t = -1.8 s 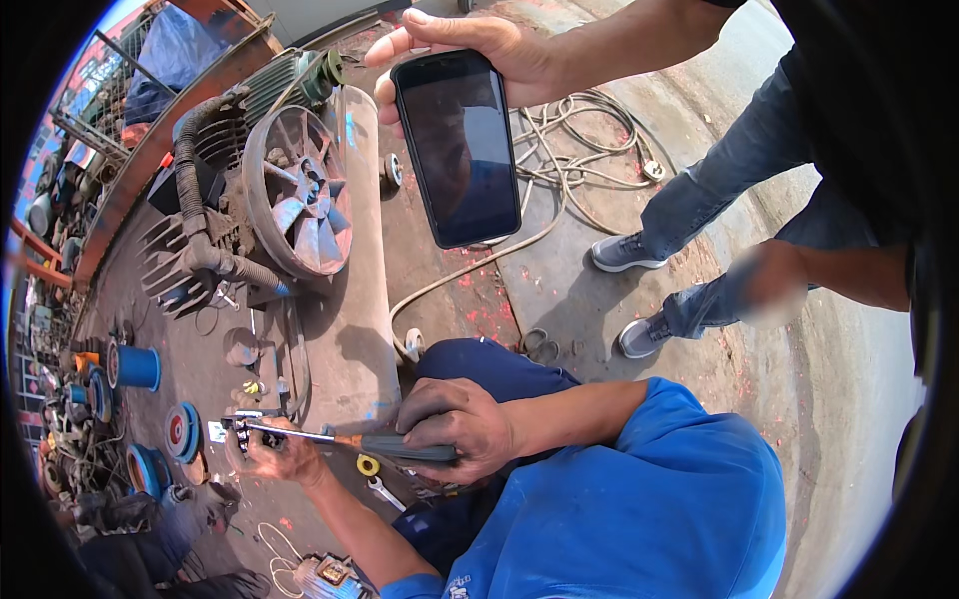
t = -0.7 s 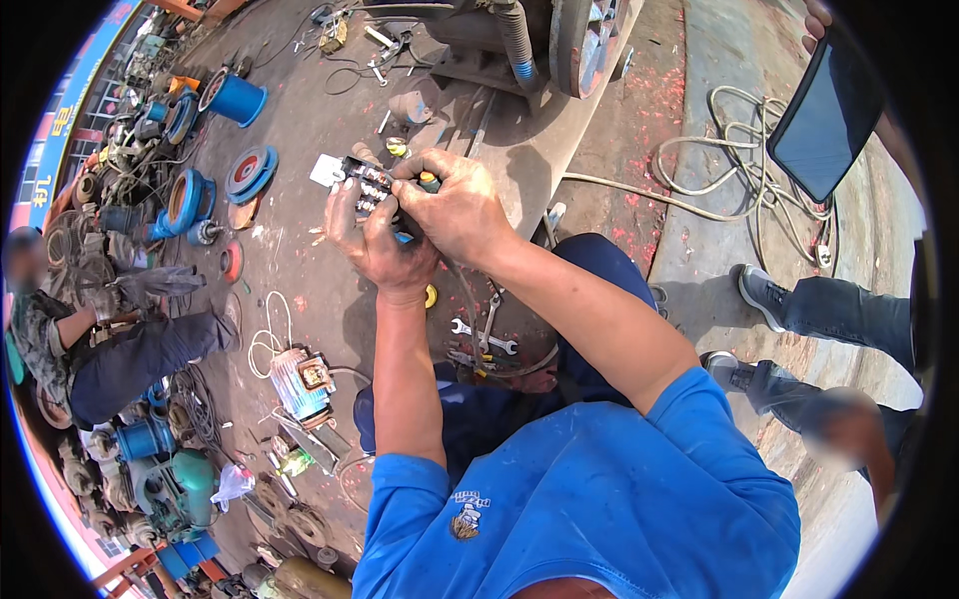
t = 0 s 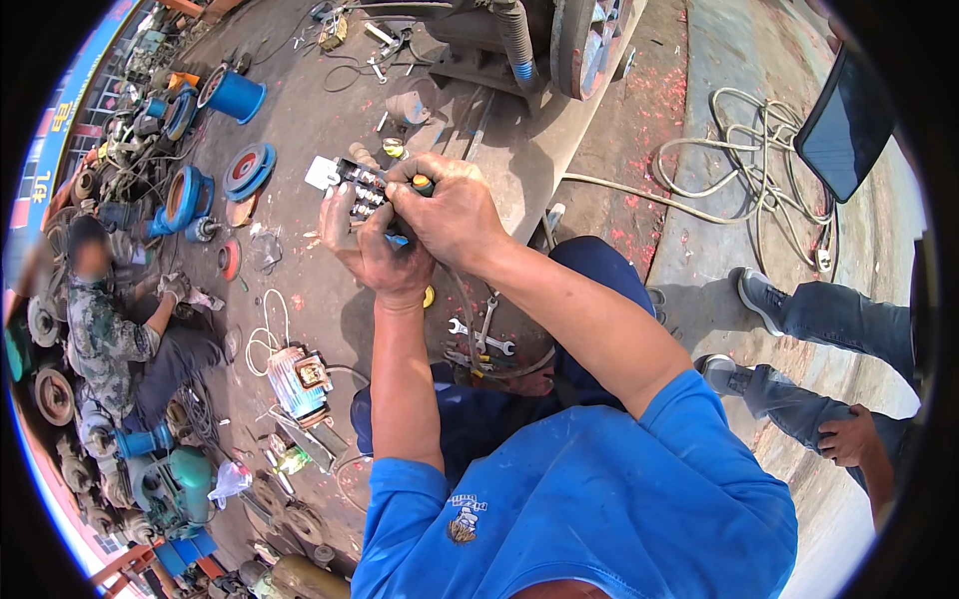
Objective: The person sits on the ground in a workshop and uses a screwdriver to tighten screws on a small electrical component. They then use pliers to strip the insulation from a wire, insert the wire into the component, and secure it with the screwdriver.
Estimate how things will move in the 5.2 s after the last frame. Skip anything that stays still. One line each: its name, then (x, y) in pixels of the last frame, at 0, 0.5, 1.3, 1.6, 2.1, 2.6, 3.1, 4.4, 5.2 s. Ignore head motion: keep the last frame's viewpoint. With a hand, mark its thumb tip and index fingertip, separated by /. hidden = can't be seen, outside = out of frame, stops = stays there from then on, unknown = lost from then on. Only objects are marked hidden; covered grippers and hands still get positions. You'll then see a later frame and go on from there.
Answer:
long screwdriver with green and orange handle: (421, 183) (418, 185) (420, 189) (421, 187) (421, 186) (412, 185) (406, 181) (557, 255) (563, 244)
grey cable with stripped wire ends: (454, 276) (451, 277) (441, 279) (439, 283) (441, 283) (438, 283) (446, 284) (446, 251) (426, 277)
left hand: (414, 199)/(390, 205) (419, 202)/(390, 205) (415, 197)/(390, 202) (412, 198)/(386, 199) (412, 196)/(383, 198) (430, 199)/(381, 198) (415, 197)/(377, 200) (394, 178)/(351, 174) (384, 178)/(357, 172)
right hand: (394, 191)/(393, 185) (390, 191)/(393, 182) (393, 190)/(387, 176) (391, 191)/(389, 177) (386, 186)/(384, 174) (386, 193)/(392, 181) (379, 193)/(394, 177) (624, 334)/(666, 294) (629, 317)/(681, 275)

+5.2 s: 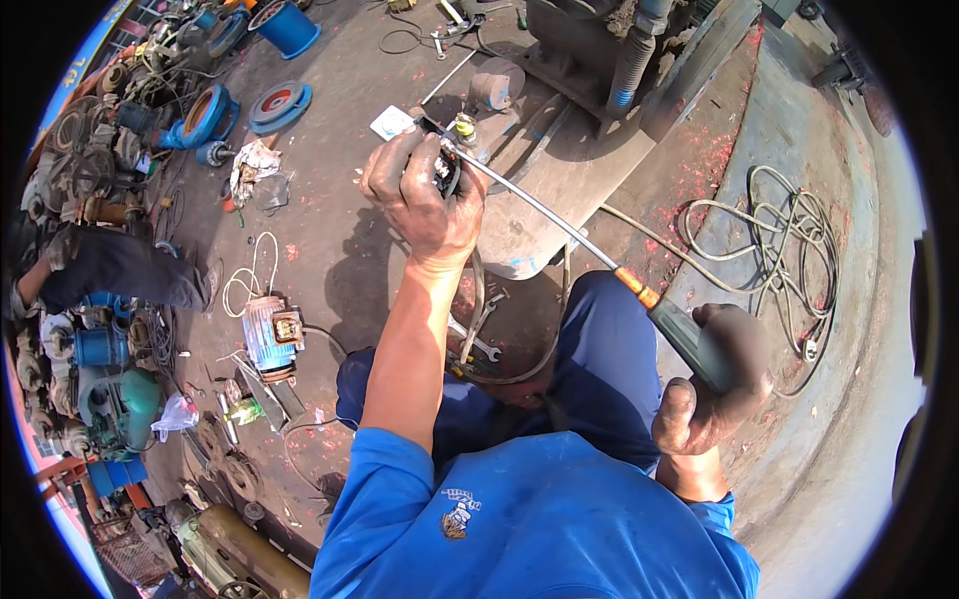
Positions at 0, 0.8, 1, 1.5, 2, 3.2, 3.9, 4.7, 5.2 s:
long screwdriver with green and orange handle: (626, 279) (625, 288) (626, 288) (621, 288) (624, 291) (616, 294) (609, 300) (587, 322) (560, 324)
grey cable with stripped wire ends: (478, 270) (477, 269) (478, 270) (472, 275) (478, 276) (487, 260) (482, 262) (507, 260) (505, 250)
left hand: (453, 153)/(437, 137) (467, 152)/(437, 140) (459, 148)/(436, 139) (464, 153)/(438, 139) (456, 155)/(436, 139) (454, 150)/(436, 142) (454, 150)/(436, 141) (461, 171)/(439, 176) (426, 184)/(417, 189)
right hand: (668, 364)/(725, 339) (657, 366)/(722, 344) (658, 372)/(717, 346) (653, 374)/(724, 346) (650, 377)/(740, 336) (648, 347)/(656, 310) (638, 357)/(630, 302) (596, 360)/(596, 334) (574, 364)/(579, 330)

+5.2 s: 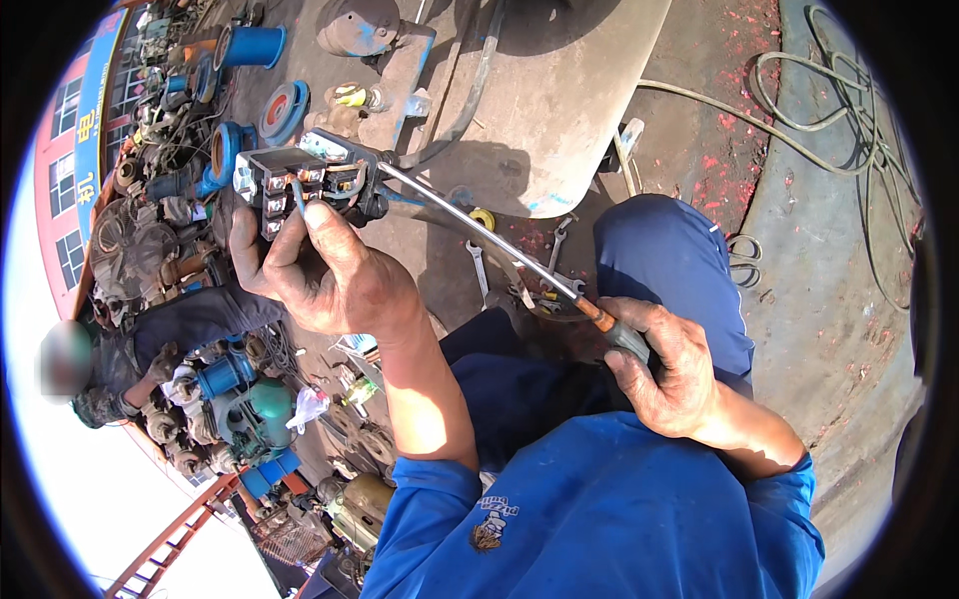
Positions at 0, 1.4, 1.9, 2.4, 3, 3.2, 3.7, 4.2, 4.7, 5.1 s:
long screwdriver with green and orange handle: (581, 304) (571, 307) (558, 338) (533, 384) (557, 340) (511, 395) (531, 376) (506, 397) (708, 381) (540, 234)
grey cable with stripped wire ends: (465, 229) (435, 318) (436, 318) (435, 320) (438, 303) (438, 299) (440, 291) (437, 278) (436, 265) (440, 272)
left hand: (311, 212)/(312, 217) (360, 169)/(340, 193) (366, 170)/(337, 190) (360, 168)/(333, 187) (358, 172)/(336, 192) (356, 172)/(338, 190) (353, 173)/(338, 194) (352, 181)/(322, 183) (360, 176)/(333, 179) (381, 209)/(370, 198)
right hand: (611, 354)/(607, 313) (623, 380)/(623, 363) (637, 428)/(594, 362) (601, 484)/(571, 598) (617, 527)/(728, 485) (583, 522)/outside (592, 511)/(627, 571) (586, 583)/outside outside (471, 258)/(423, 176)

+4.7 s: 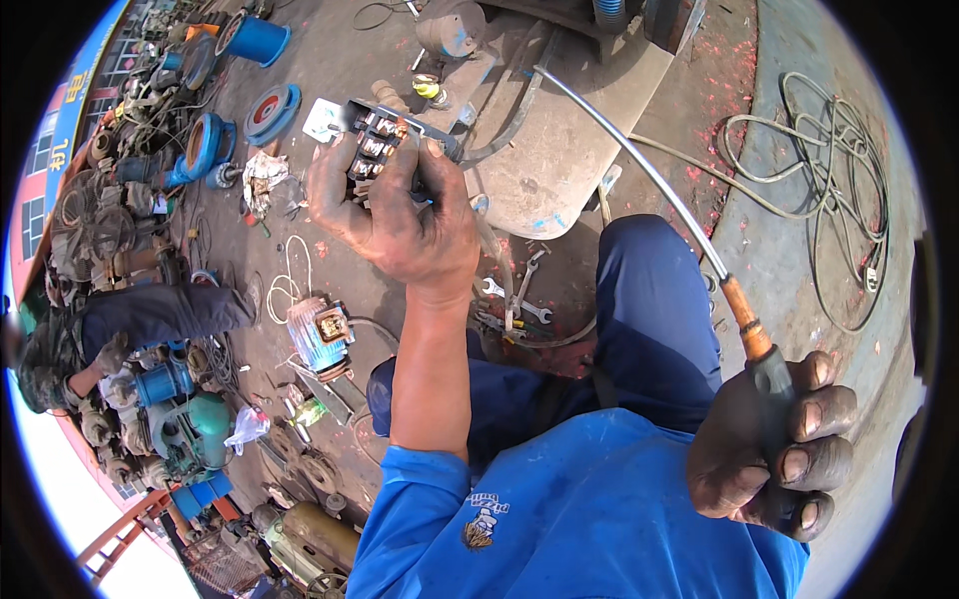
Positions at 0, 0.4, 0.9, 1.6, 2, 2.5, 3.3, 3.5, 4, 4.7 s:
long screwdriver with green and orange handle: (736, 299) (627, 207) (539, 165) (654, 115) (596, 228) (544, 166) (505, 147) (508, 145) (510, 177) (481, 171)
grey cable with stripped wire ends: (493, 244) (502, 248) (472, 184) (475, 180) (487, 189) (486, 187) (456, 166) (453, 167) (448, 176) (414, 184)
left hand: (432, 155)/(418, 148) (461, 183)/(449, 172) (482, 195)/(474, 187) (482, 210)/(481, 192) (481, 209)/(471, 188) (479, 203)/(473, 189) (463, 197)/(458, 167) (460, 199)/(448, 170) (462, 204)/(452, 186) (434, 200)/(430, 179)
right hand: (742, 483)/(788, 536) (563, 224)/(558, 150) (506, 181)/(534, 168) (528, 203)/(528, 191) (506, 151)/(522, 175) (493, 195)/(531, 187) (465, 141)/(474, 137) (461, 143)/(470, 135) (457, 176)/(464, 163) (429, 169)/(434, 157)

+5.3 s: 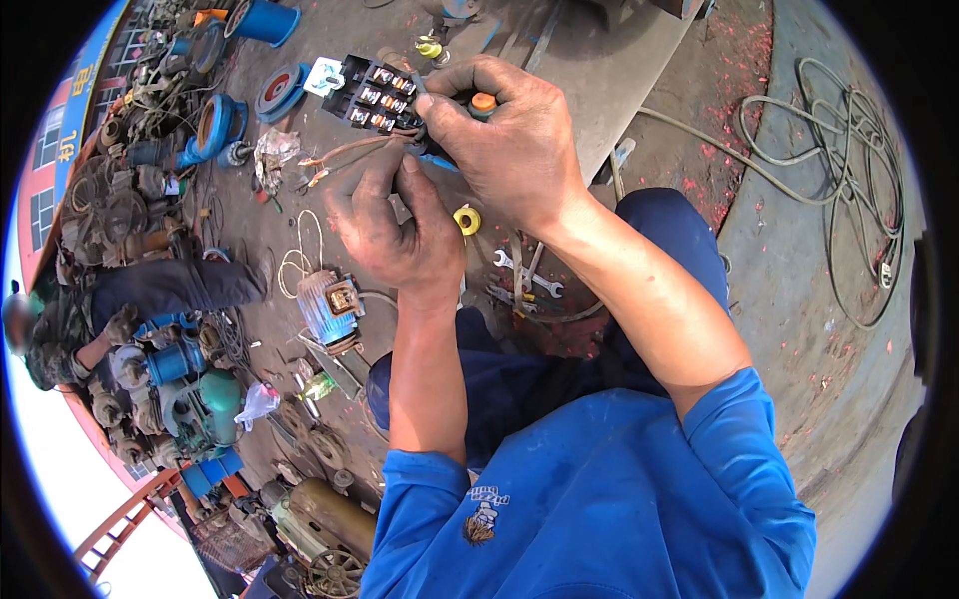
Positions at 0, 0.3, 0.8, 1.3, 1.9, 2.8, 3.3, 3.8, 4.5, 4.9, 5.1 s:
long screwdriver with green and orange handle: (482, 105) (510, 109) (478, 128) (466, 107) (456, 94) (470, 87) (734, 203) (668, 204) (678, 204) (657, 229) (643, 243)
grey cable with stripped wire ends: (412, 138) (444, 154) (420, 127) (413, 119) (530, 242) (514, 214) (487, 241) (492, 232) (493, 226) stops
left hand: (408, 160)/(398, 151) (395, 165)/(379, 170) (398, 160)/(393, 134) (406, 151)/(397, 131) (402, 150)/(397, 129) (440, 119)/(419, 107) (452, 88)/(422, 96) (430, 96)/(413, 105) stops
right hand: (423, 103)/(429, 93) (450, 108)/(458, 99) (431, 128)/(436, 112) (429, 113)/(430, 101) (427, 105)/(421, 92) (428, 99)/(431, 90) (774, 262)/(840, 188) (757, 388)/(829, 329) (760, 388)/(839, 330) (730, 404)/(797, 377) (711, 411)/(773, 399)

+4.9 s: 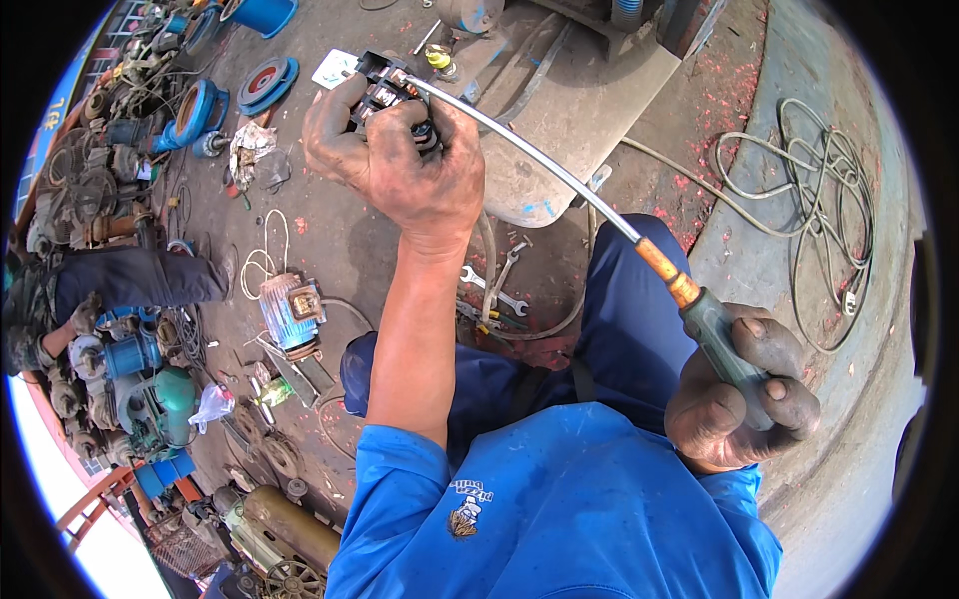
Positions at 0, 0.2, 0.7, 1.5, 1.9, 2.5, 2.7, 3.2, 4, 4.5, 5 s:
long screwdriver with green and orange handle: (653, 256) (640, 268) (655, 234) (644, 265) (655, 247) (735, 276) (597, 134) (448, 86) (437, 94) (435, 93) (447, 100)
grey cable with stripped wire ends: (487, 240) (486, 239) (487, 239) (493, 236) (487, 234) (491, 218) (496, 207) (526, 260) (524, 284) (525, 273) (508, 285)
left hand: (436, 108)/(425, 119) (436, 109)/(424, 119) (436, 109)/(424, 118) (444, 115)/(425, 117) (443, 118)/(424, 116) (438, 117)/(395, 80) (433, 114)/(396, 77) (431, 121)/(372, 90) (433, 134)/(368, 117) (443, 130)/(375, 108) (449, 131)/(372, 116)
right hand: (713, 414)/(775, 388) (695, 421)/(754, 408) (745, 383)/(769, 314) (680, 370)/(756, 384) (698, 369)/(761, 369) (797, 413)/(847, 388) (558, 144)/(558, 101) (427, 100)/(429, 95) (412, 98)/(422, 87) stops

